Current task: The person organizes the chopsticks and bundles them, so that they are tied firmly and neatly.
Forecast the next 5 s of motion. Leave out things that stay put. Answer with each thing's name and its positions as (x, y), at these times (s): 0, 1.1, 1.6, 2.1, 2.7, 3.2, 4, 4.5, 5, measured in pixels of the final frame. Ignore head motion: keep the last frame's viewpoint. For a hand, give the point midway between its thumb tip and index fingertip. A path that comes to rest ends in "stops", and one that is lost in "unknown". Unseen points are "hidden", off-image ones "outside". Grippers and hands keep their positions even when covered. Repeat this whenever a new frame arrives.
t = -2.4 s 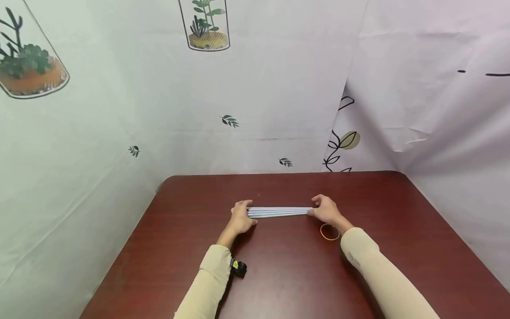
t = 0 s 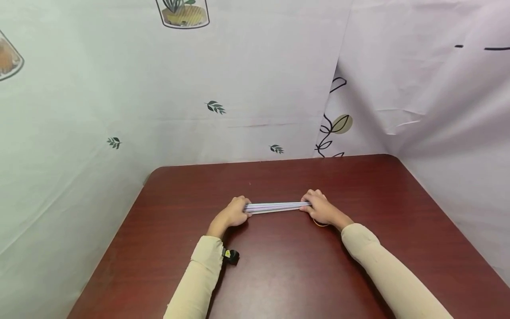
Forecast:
bunch of pastel chopsticks: (277, 207) (279, 203) (286, 199) (285, 195) (286, 193) (288, 192) (293, 186) (291, 189) (296, 192)
left hand: (247, 214) (249, 208) (257, 207) (253, 204) (256, 201) (258, 194) (278, 188) (274, 193) (276, 197)
right hand: (299, 210) (299, 208) (304, 203) (303, 192) (294, 190) (302, 192) (305, 187) (302, 189) (307, 193)

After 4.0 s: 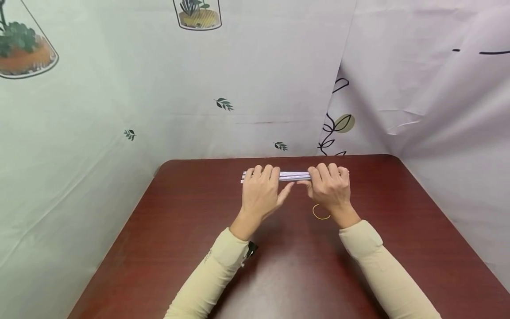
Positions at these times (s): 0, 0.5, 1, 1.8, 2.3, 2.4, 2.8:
bunch of pastel chopsticks: (294, 176) (292, 178) (296, 182) (294, 177) (285, 171) stops
left hand: (280, 179) (277, 183) (279, 187) (276, 182) (267, 177) stops
right hand: (305, 177) (302, 179) (307, 183) (303, 177) (293, 169) (294, 167) (299, 169)

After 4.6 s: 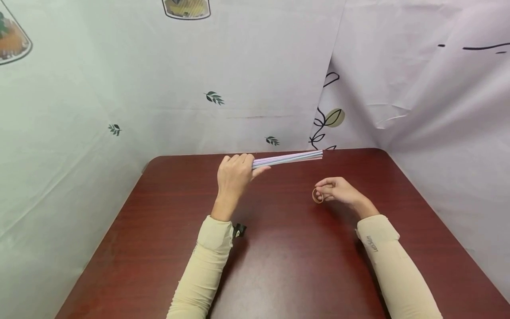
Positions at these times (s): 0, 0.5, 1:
yellow rubber band: (318, 195) (321, 187) (330, 167)
right hand: (315, 191) (318, 185) (321, 164)

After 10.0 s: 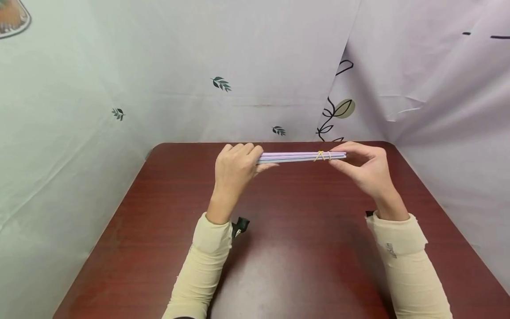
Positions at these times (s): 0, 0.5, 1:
right hand: (331, 159) (313, 169) (327, 165)

